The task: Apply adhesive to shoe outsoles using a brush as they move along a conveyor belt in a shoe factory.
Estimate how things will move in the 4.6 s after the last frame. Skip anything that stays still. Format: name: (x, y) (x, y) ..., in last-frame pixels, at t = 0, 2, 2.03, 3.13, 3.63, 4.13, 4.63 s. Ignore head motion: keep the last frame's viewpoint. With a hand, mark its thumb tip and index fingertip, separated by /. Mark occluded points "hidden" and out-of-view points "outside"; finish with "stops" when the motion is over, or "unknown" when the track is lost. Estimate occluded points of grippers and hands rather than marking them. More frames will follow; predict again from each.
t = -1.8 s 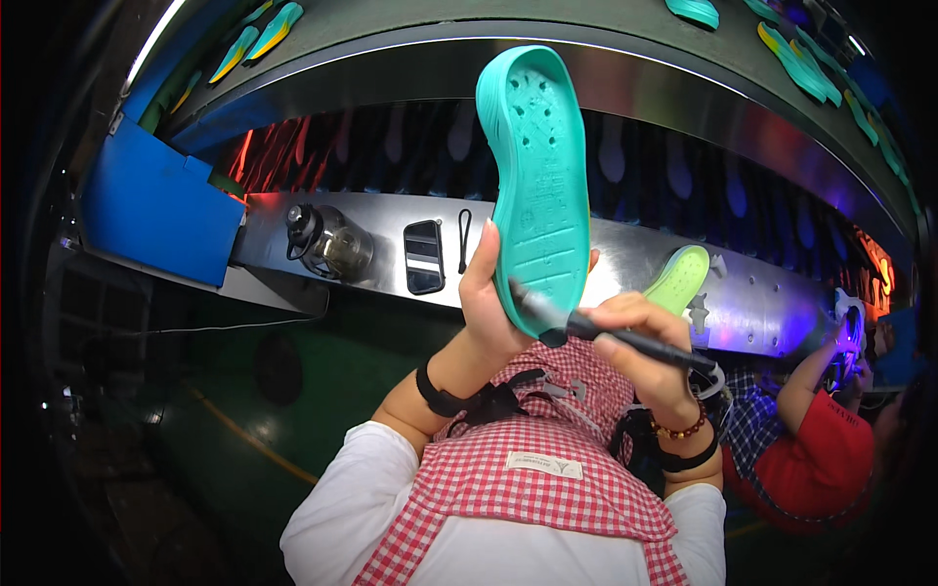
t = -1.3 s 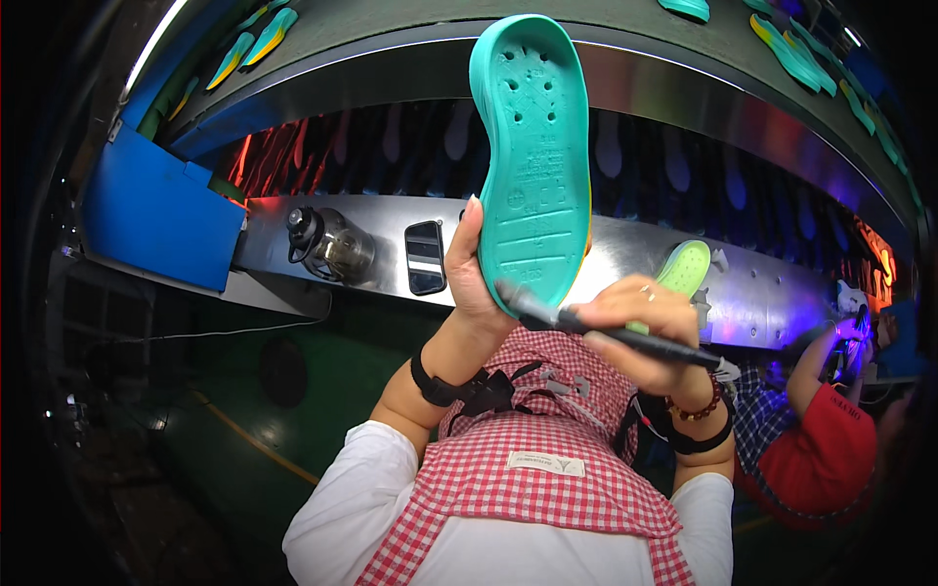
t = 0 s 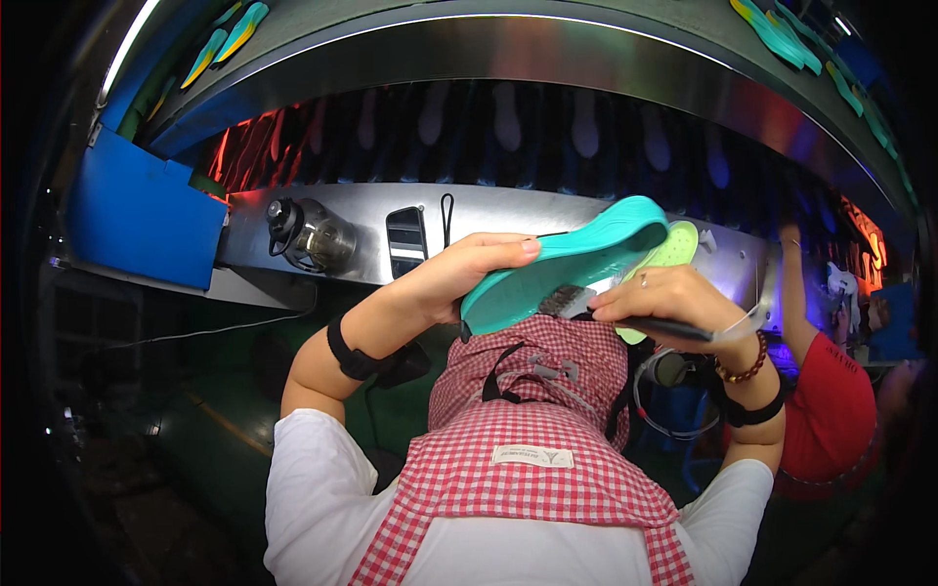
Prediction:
black-handled glue brush: (633, 319) (561, 277) (553, 280) (666, 271) (669, 249) (620, 253) (576, 279)
teal and yellow outsole: (566, 267) (533, 201) (529, 200) (272, 4) stops
teal and yellow outsole: hidden outside outside outside (427, 42) (558, 266) (539, 251)
left hand: (537, 248)/(560, 255) (495, 203)/(533, 195) (493, 201)/(531, 195) outside (403, 112)/(425, 86) (498, 226)/(572, 229) (488, 223)/(551, 218)
right hand: (635, 327)/(616, 314) (554, 278)/(552, 258) (553, 282)/(549, 261) (659, 274)/(660, 256) (667, 256)/(664, 239) (614, 258)/(609, 244) (570, 288)/(568, 271)

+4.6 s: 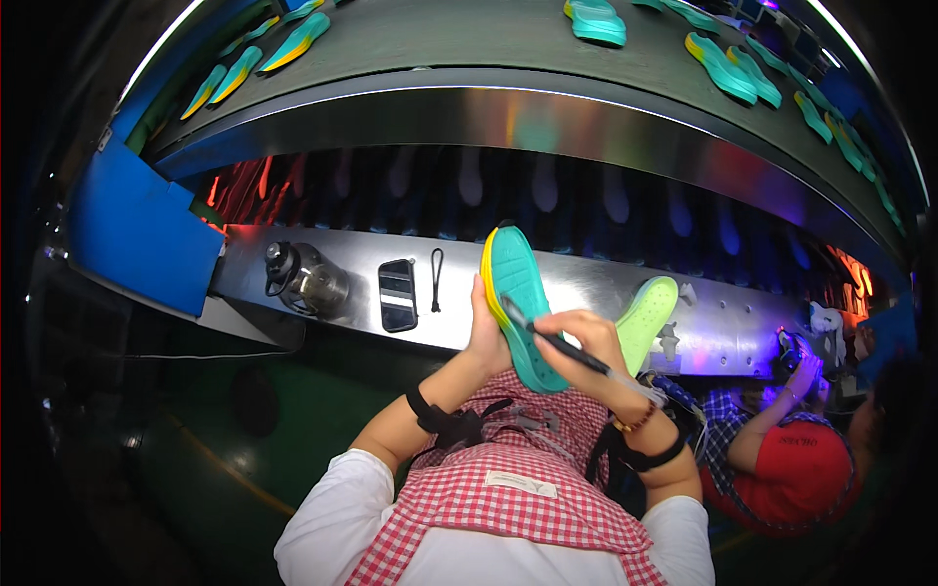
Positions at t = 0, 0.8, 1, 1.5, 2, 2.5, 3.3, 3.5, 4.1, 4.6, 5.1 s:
black-handled glue brush: (554, 335) (599, 382) (590, 401) (596, 349) (602, 418) (614, 409) (567, 346) (569, 420) (587, 427) (579, 384) (595, 370)
teal and yellow outsole: (522, 308) (498, 288) (473, 275) (520, 227) (591, 322) (552, 351) (509, 305) (483, 303) (478, 283) (508, 246) (533, 229)
left hand: (475, 280)/(535, 276) (437, 264)/(522, 254) (396, 261)/(497, 240) (436, 270)/(519, 247) (527, 305)/(568, 322) (509, 317)/(542, 337) (446, 265)/(531, 263) (422, 268)/(507, 261) (391, 246)/(506, 235) (443, 270)/(520, 248) (459, 254)/(521, 241)
right hand: (549, 344)/(547, 328) (572, 387)/(566, 370) (575, 400)/(568, 384) (589, 371)/(580, 347) (592, 427)/(579, 411) (613, 419)/(597, 409) (558, 360)/(557, 340) (560, 417)/(551, 402) (578, 429)/(569, 414) (574, 390)/(566, 370) (576, 394)/(568, 376)

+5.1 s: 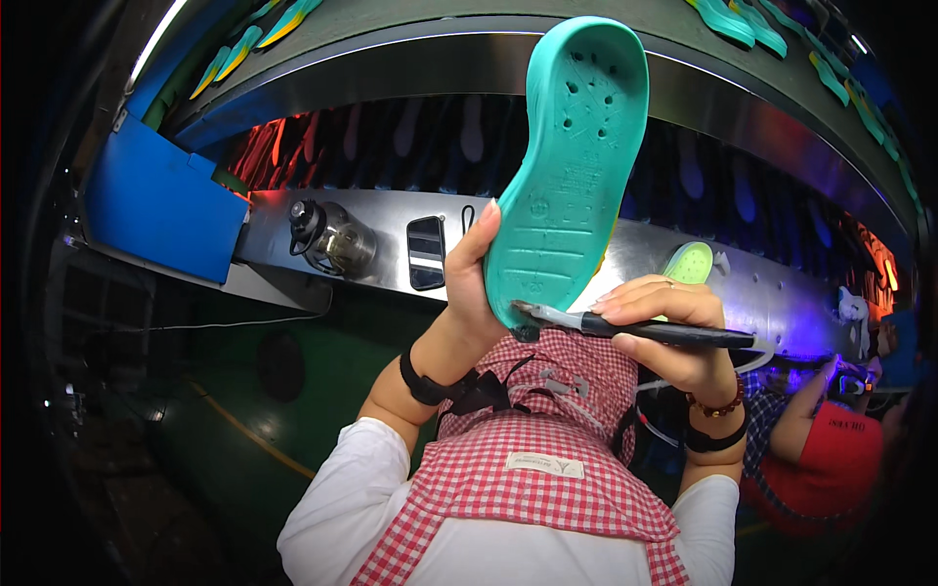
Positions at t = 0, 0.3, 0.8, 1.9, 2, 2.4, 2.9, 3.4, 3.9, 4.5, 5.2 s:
black-handled glue brush: (633, 327) (625, 353) (651, 346) (646, 260) (657, 251) (586, 304) (708, 284) (705, 288) (695, 277) (640, 241) (620, 313)
teal and yellow outsole: (569, 179) (615, 272) (593, 302) (574, 255) (579, 260) (568, 236) outside (306, 9) stops
teal and yellow outsole: outside outside outside outside outside outside outside outside (472, 86) (584, 292) (573, 288)
left hand: (491, 203)/(555, 191) (559, 244)/(601, 257) (562, 282)/(582, 288) (537, 252)/(574, 250) (539, 255)/(575, 253) (528, 235)/(563, 235) (315, 47)/(359, 20) (548, 2)/outside (436, 147)/(463, 121) (536, 247)/(610, 257) (520, 228)/(597, 227)
right hand: (613, 353)/(606, 332) (615, 373)/(606, 363) (651, 363)/(627, 353) (639, 259)/(641, 241) (646, 249)/(650, 231) (585, 313)/(577, 285) (750, 287)/(715, 272) (708, 299)/(708, 281) (694, 280)/(692, 263) (623, 239)/(621, 227) (598, 322)/(594, 298)

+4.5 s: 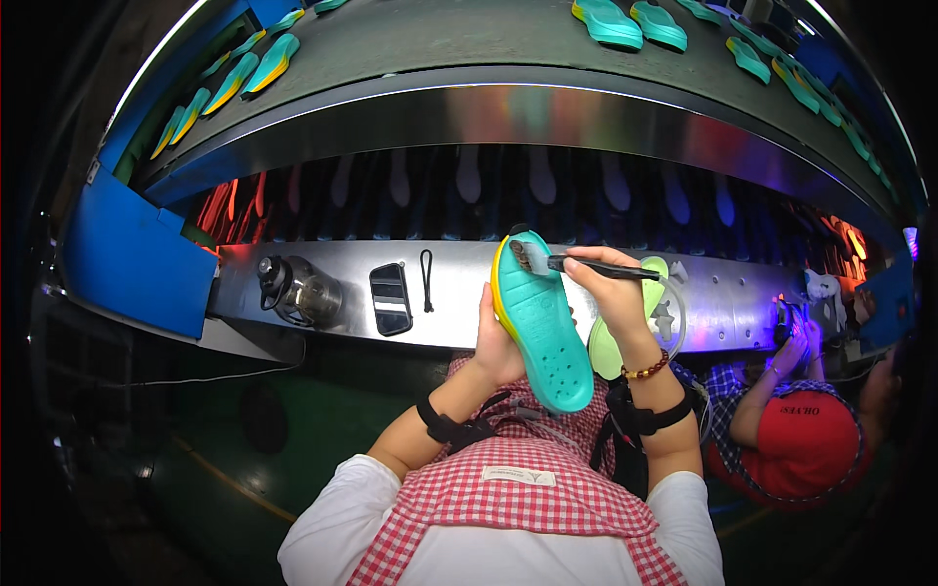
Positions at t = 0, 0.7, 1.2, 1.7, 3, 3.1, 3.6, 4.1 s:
black-handled glue brush: (586, 265) (569, 335) (581, 333) (589, 334) (617, 353) (605, 357) (623, 388) (553, 405)
teal and yellow outsole: (539, 319) (526, 318) (478, 276) (450, 253) (538, 329) (529, 320) (469, 286) (470, 293)
left hand: (490, 283)/(560, 284) (471, 268)/(542, 259) (401, 261)/(495, 232) (366, 242)/(467, 202) (477, 308)/(514, 320) (458, 302)/(510, 302) (367, 248)/(440, 244) (403, 258)/(485, 239)
right hand: (569, 266)/(566, 254) (549, 346)/(543, 325) (572, 339)/(568, 315) (584, 349)/(575, 328) (613, 369)/(600, 352) (604, 377)/(594, 360) (603, 404)/(596, 379) (545, 401)/(538, 392)

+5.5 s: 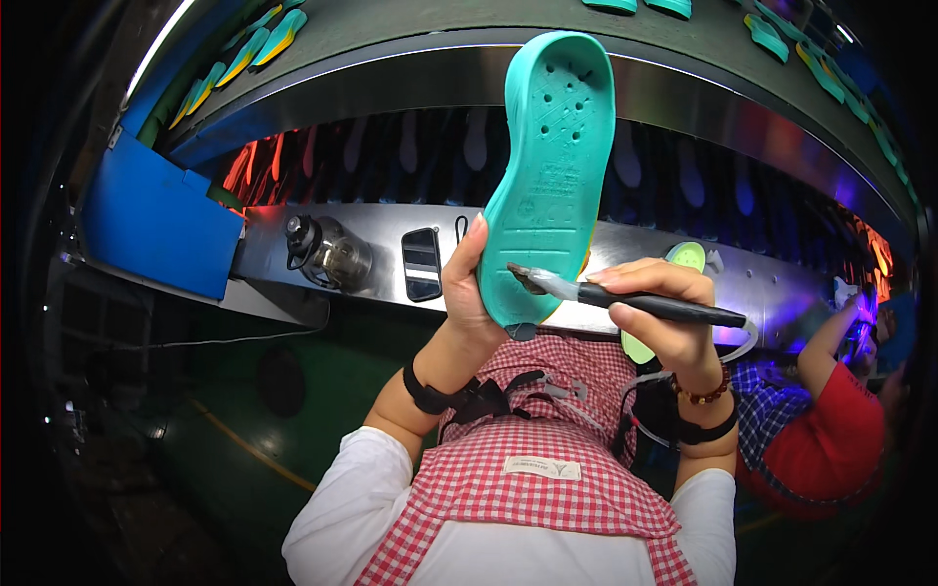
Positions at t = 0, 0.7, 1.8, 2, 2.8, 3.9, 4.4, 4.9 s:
black-handled glue brush: (626, 299) (625, 366) (622, 285) (647, 238) (678, 284) (656, 285) (582, 295) (618, 265)
teal and yellow outsole: (548, 185) (590, 291) (577, 256) (562, 264) (314, 24) stops
teal and yellow outsole: (610, 3) (610, 3) (610, 3) (610, 3) (610, 3) (544, 287) (576, 288) (627, 304)
left hand: (474, 212)/(545, 195) (552, 272)/(579, 280) (526, 250)/(565, 247) (525, 257)/(564, 252) (349, 15)/(373, 15) (519, 263)/(563, 266) (506, 251)/(560, 250) (529, 232)/(586, 239)
right hand: (610, 312)/(605, 286) (617, 378)/(595, 371) (613, 287)/(602, 271) (637, 243)/(636, 224) (681, 296)/(677, 266) (655, 291)/(652, 271) (569, 291)/(566, 272) (596, 274)/(590, 262)

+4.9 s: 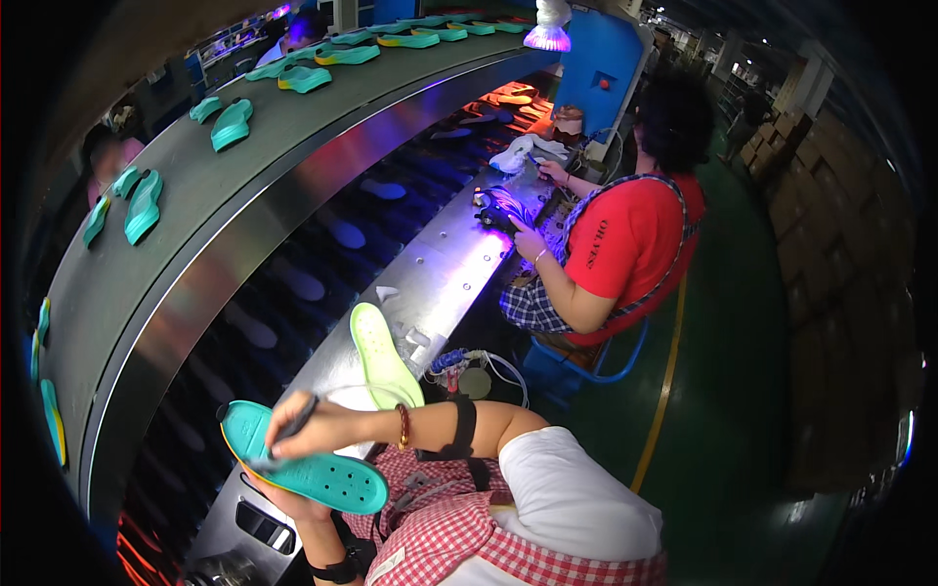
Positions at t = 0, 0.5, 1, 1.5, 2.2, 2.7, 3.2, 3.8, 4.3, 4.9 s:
black-handled glue brush: (290, 428) (310, 449) (340, 485) (341, 483) (338, 501) (335, 468) (367, 478) (361, 496) (329, 475) (339, 391)
teal and yellow outsole: (302, 459) (274, 474) (213, 503) (204, 501) (282, 453) (292, 481) (258, 496) (269, 498) (232, 480) hidden
left hand: (245, 466)/(272, 428) (224, 484)/(248, 430) (192, 532)/(194, 460) (176, 530)/(181, 453) (256, 489)/(281, 459) (262, 508)/(295, 476) (209, 518)/(232, 481) (223, 510)/(238, 457) (198, 504)/(212, 443) (272, 375)/(276, 331)
right hand: (285, 452)/(278, 447) (312, 474)/(291, 468) (342, 497)/(320, 495) (349, 496)/(322, 496) (353, 509)/(326, 514) (359, 482)/(338, 491) (371, 484)/(343, 486) (359, 506)/(341, 506) (325, 503)/(304, 497) (316, 438)/(306, 427)

